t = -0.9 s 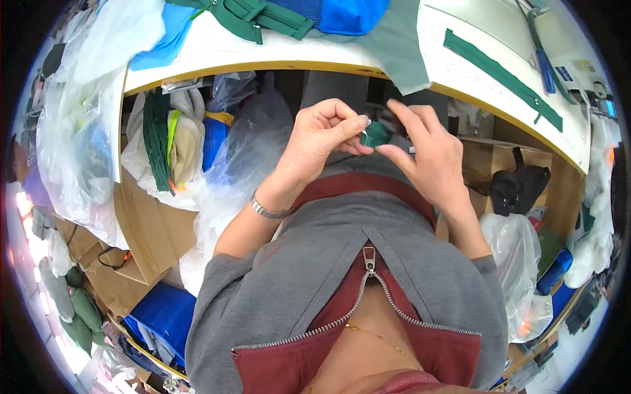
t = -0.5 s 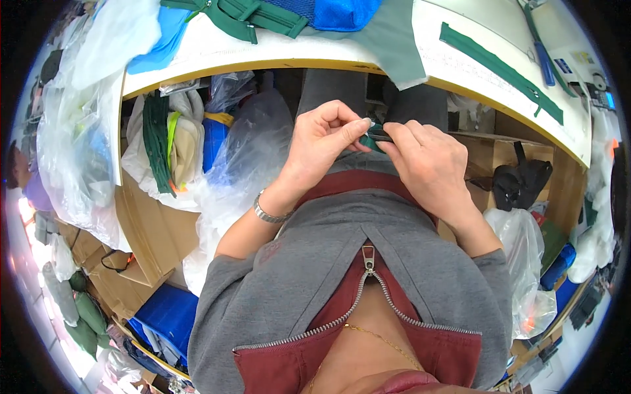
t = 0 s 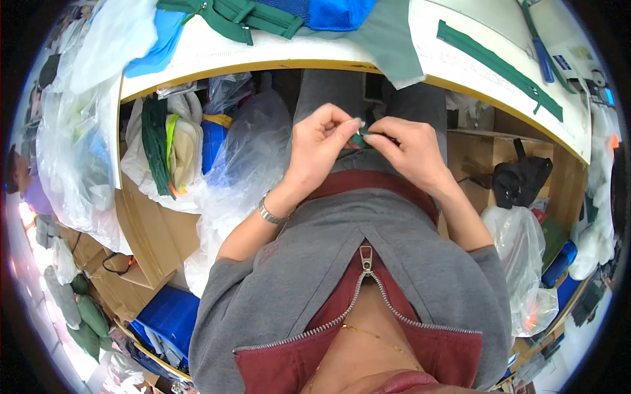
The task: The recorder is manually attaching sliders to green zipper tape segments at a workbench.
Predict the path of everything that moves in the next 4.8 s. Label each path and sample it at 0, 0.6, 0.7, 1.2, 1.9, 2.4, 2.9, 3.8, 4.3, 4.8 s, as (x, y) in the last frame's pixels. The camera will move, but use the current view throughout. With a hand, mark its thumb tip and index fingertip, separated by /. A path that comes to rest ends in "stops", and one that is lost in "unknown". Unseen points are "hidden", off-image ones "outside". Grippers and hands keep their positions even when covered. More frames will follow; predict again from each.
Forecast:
green zipper tape segment: (360, 137) (384, 145) (390, 139) (339, 108) (299, 122) (357, 136) (373, 132) (363, 134) (358, 149) (362, 155)
black thread snips: (383, 137) (405, 140) (409, 140) (408, 134) (407, 125) (426, 114) (408, 127) (394, 143) (395, 137) (397, 146)
small white label: (360, 125) (292, 90) (326, 108) hidden hidden hidden hidden hidden hidden hidden
left hand: (354, 123)/(352, 125) (289, 84)/(290, 89) (322, 100)/(321, 103) (342, 134)/(340, 124) (230, 120)/(238, 128) (364, 139)/(365, 131) (359, 130)/(358, 130) (340, 120)/(349, 110) (351, 132)/(354, 131) (354, 137)/(352, 132)
right hand: (372, 140)/(378, 132) (382, 156)/(388, 158) (385, 146)/(385, 153) (368, 168)/(358, 142) (383, 137)/(379, 120) (394, 118)/(389, 110) (382, 132)/(382, 135) (371, 146)/(374, 125) (375, 140)/(374, 148) (372, 149)/(363, 139)

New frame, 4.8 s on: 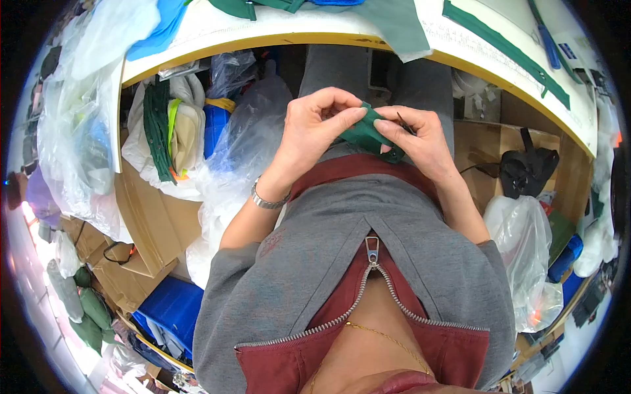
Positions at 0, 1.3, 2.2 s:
left hand: (360, 114)/(358, 108) (365, 121)/(369, 117) (352, 109)/(358, 113)
right hand: (379, 126)/(370, 117) (384, 127)/(377, 127) (376, 137)/(376, 137)

